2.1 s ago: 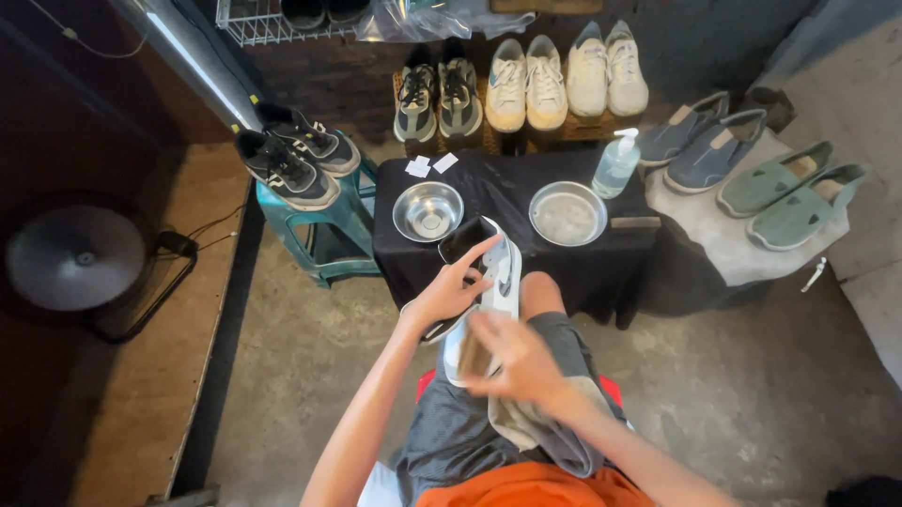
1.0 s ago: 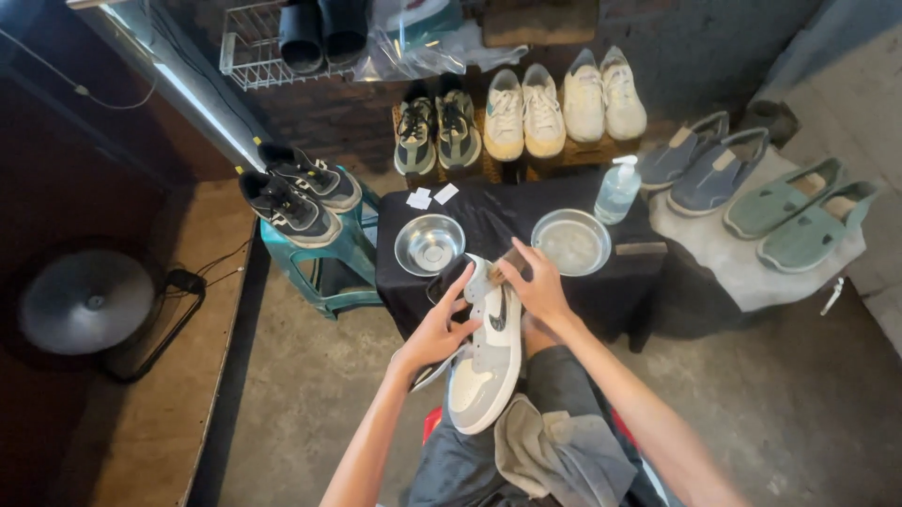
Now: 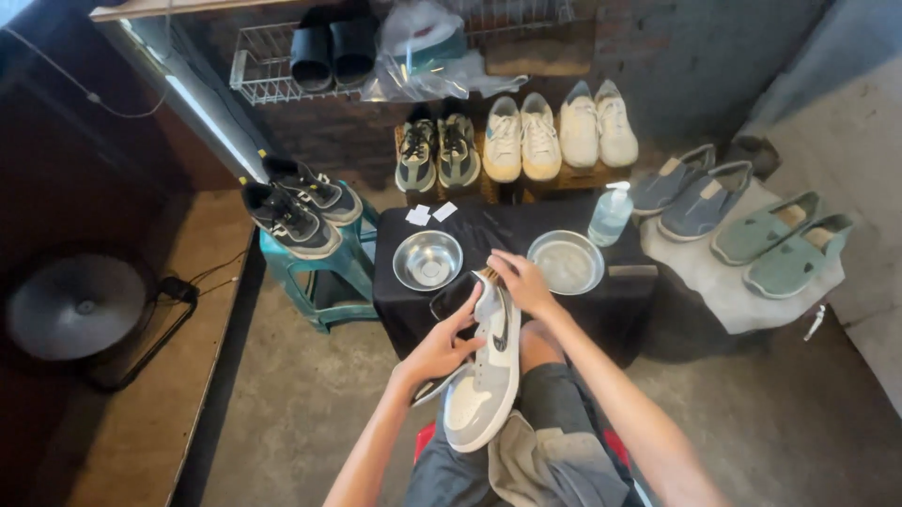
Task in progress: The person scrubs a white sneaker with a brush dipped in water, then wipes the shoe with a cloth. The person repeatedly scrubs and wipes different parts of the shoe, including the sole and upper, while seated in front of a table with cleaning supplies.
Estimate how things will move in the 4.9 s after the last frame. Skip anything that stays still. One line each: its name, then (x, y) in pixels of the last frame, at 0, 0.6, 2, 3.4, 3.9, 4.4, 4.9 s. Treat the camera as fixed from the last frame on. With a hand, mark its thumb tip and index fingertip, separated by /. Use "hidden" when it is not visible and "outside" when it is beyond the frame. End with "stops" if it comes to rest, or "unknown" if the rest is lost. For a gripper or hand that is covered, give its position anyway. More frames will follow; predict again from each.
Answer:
white and gray high-top sneaker: (486, 362) (484, 366) (486, 359) (507, 322) (536, 354) (544, 366) (511, 326)
wooden scrub brush: (492, 275) (496, 280) (522, 293) (556, 294) (525, 304) (501, 299) (548, 313)
left hand: (481, 341)/(477, 281) (478, 340)/(475, 280) (488, 318)/(479, 285) (515, 346)/(489, 270) (533, 388)/(494, 296) (528, 403)/(520, 320) (517, 351)/(510, 270)
right hand: (491, 257)/(489, 250) (495, 270)/(495, 254) (546, 273)/(519, 270) (535, 323)/(549, 259) (525, 335)/(512, 271) (507, 297)/(484, 273) (528, 357)/(542, 274)

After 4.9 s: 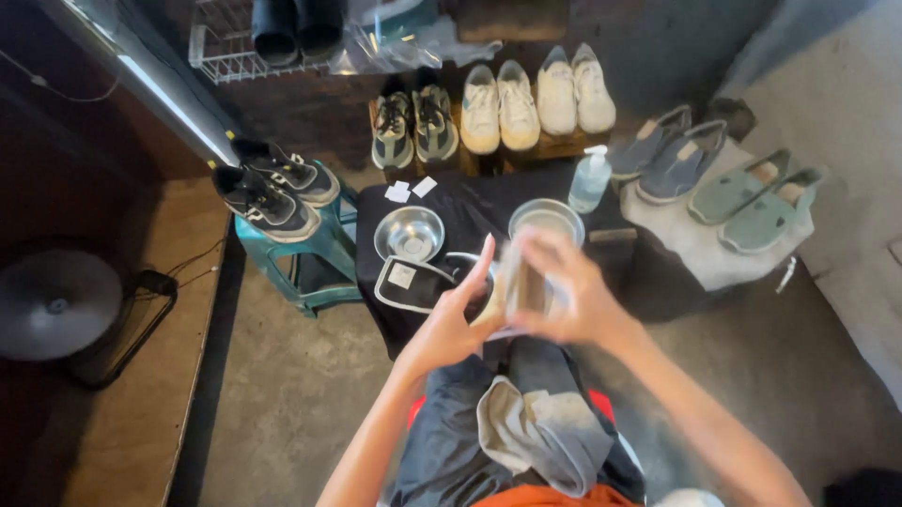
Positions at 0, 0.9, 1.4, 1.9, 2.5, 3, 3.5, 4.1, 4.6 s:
white and gray high-top sneaker: (490, 299) (486, 301) (487, 307) (501, 287) (489, 281) (490, 304) (516, 318) (487, 300) (479, 292)
wooden scrub brush: (526, 283) (521, 288) (499, 303) (483, 314) (494, 318) (525, 271) (512, 242) (532, 265) (510, 288)
left hand: (498, 323)/(487, 243) (480, 256)/(473, 223) (510, 254)/(526, 231) (470, 261)/(460, 225) (472, 273)/(454, 228) (474, 290)/(456, 233) (489, 323)/(462, 253) (463, 289)/(446, 232) (457, 266)/(446, 214)
right hand: (508, 328)/(518, 244) (490, 321)/(539, 251) (478, 336)/(512, 265) (462, 350)/(482, 289) (491, 364)/(491, 305) (506, 307)/(532, 234) (495, 261)/(495, 217) (518, 305)/(537, 231) (505, 327)/(499, 263)

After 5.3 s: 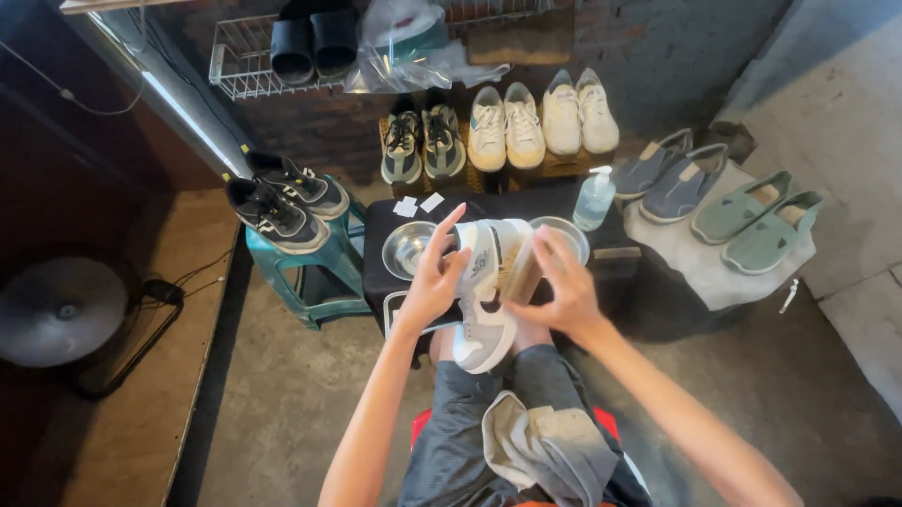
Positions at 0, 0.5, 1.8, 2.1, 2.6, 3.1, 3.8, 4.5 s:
white and gray high-top sneaker: (486, 293) (485, 280) (479, 282) (483, 281) (485, 287) (498, 286) (489, 336) (486, 341)
wooden scrub brush: (521, 273) (485, 318) (493, 295) (493, 338) (506, 287) (555, 260) (535, 382) (506, 406)
left hand: (465, 254)/(459, 204) (465, 245)/(473, 207) (468, 242)/(461, 207) (468, 243)/(457, 208) (472, 255)/(469, 213) (495, 300)/(500, 254) (473, 315)/(453, 266) (473, 383)/(455, 309)
right hand: (496, 304)/(527, 241) (486, 361)/(479, 312) (481, 327)/(502, 267) (488, 367)/(491, 318) (496, 318)/(510, 262) (525, 304)/(551, 224) (508, 417)/(546, 354) (488, 449)/(497, 377)

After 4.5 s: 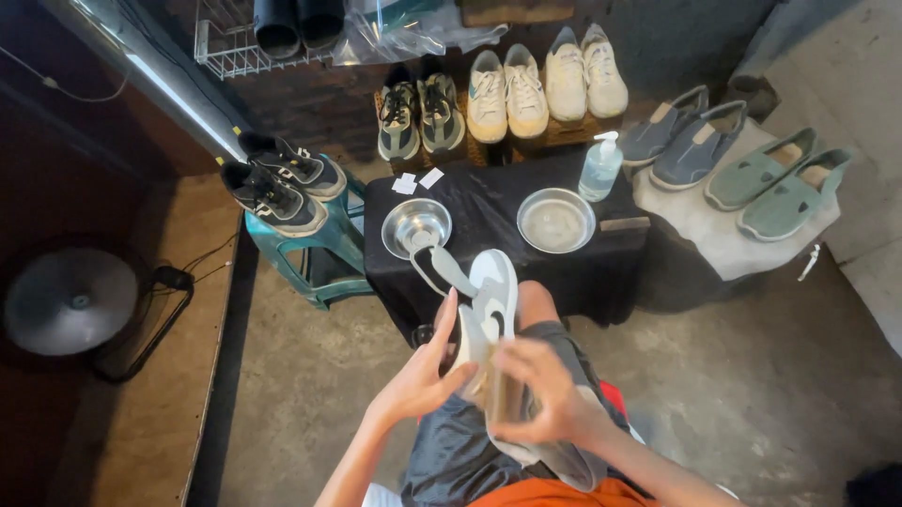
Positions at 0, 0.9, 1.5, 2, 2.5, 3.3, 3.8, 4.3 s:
white and gray high-top sneaker: (483, 321) (487, 340) (485, 342) (484, 315) (472, 294) (481, 328) (480, 300) (484, 294)
wooden scrub brush: (500, 390) (495, 351) (545, 180) (542, 160) (540, 182) stops
gray cloth: (547, 451) (547, 451) (547, 451) (547, 451) (547, 451) (481, 273) (492, 388) (470, 325)
left hand: (472, 364)/(451, 290) (475, 363)/(484, 316) (474, 366)/(477, 334) (451, 352)/(472, 337) (461, 325)/(459, 291) (475, 333)/(464, 284) (474, 324)/(444, 276) (484, 355)/(449, 274)
right hand: (489, 429)/(497, 358) (485, 359)/(501, 305) (531, 197)/(558, 171) (526, 179)/(557, 162) (521, 418)/(506, 411) (482, 280)/(490, 256) (459, 409)/(456, 389) (458, 339)/(465, 319)

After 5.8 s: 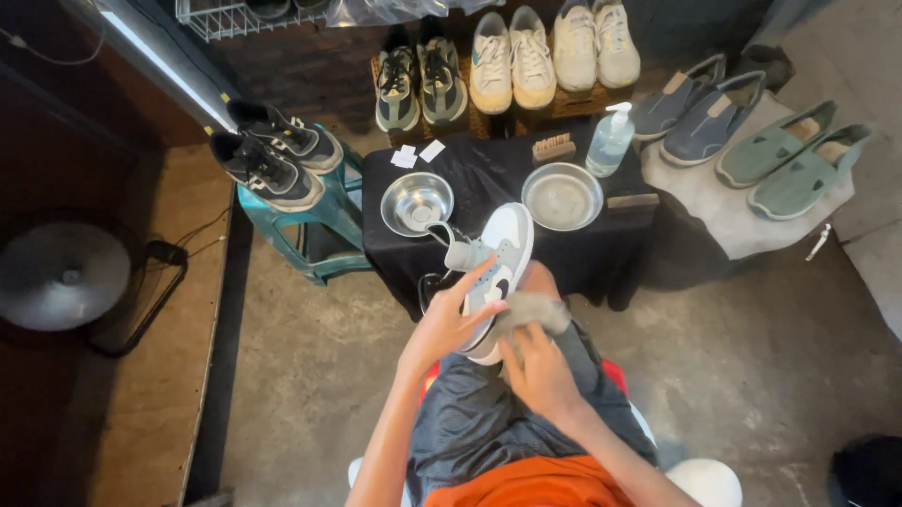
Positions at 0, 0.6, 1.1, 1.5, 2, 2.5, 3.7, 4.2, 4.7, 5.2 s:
white and gray high-top sneaker: (493, 279) (494, 267) (480, 263) (493, 259) (487, 288) (480, 260) (474, 253) (464, 242) (470, 229) (475, 229)
gray cloth: (533, 318) (515, 287) (524, 294) (555, 305) (528, 274) (541, 341) (504, 296) (514, 270) (516, 258) (519, 266)
left hand: (502, 303)/(497, 255) (507, 315)/(515, 282) (491, 242)/(482, 233) (445, 208)/(439, 210) (471, 229)/(434, 228) (445, 264)/(414, 199) (450, 205)/(390, 220) (440, 191)/(386, 210) (454, 171)/(391, 197) (464, 162)/(398, 188)
right hand: (500, 342)/(503, 331) (510, 316)/(507, 310) (484, 324)/(488, 316) (566, 325)/(565, 319) (501, 323)/(503, 299) (565, 328)/(559, 325) (485, 316)/(496, 308) (467, 309)/(479, 300) (465, 290)/(475, 276) (472, 274)/(487, 247)

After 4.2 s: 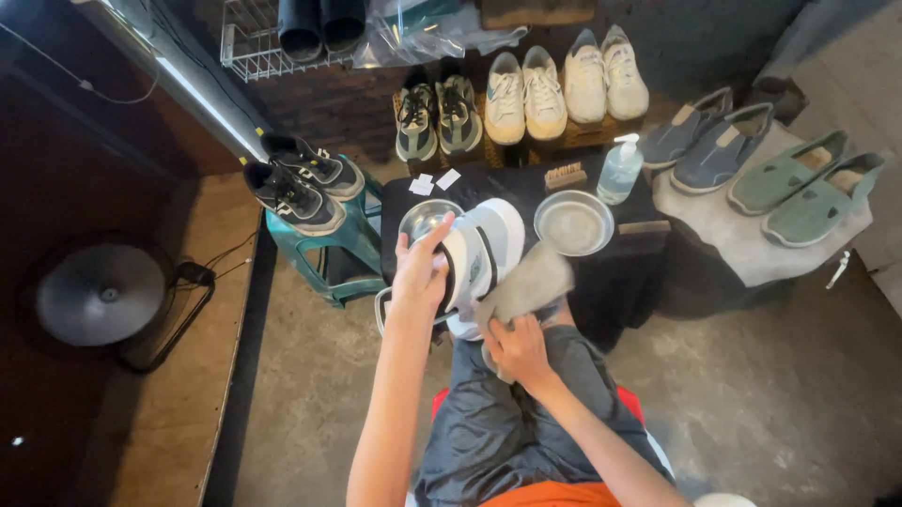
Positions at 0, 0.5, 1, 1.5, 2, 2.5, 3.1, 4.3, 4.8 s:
white and gray high-top sneaker: (475, 265) (480, 253) (485, 252) (488, 255) (490, 254) (539, 286) (552, 289) (497, 341) (501, 348)
gray cloth: (524, 293) (526, 281) (528, 289) (509, 316) (513, 330) (544, 398) hidden (544, 315) (562, 280)
left hand: (451, 216)/(401, 235) (465, 198)/(407, 222) (474, 190)/(413, 214) (471, 188)/(411, 212) (472, 198)/(413, 206) (520, 376)/(533, 294) (423, 265)/(439, 251) (487, 345)/(449, 281) (496, 350)/(466, 292)
right hand: (478, 330)/(490, 322) (476, 312)/(486, 298) (482, 295)/(497, 270) (500, 341)/(492, 331) (514, 340)/(506, 332) (580, 271)/(536, 276) (566, 305)/(578, 285) (519, 341)/(531, 303) (513, 294)/(521, 285)

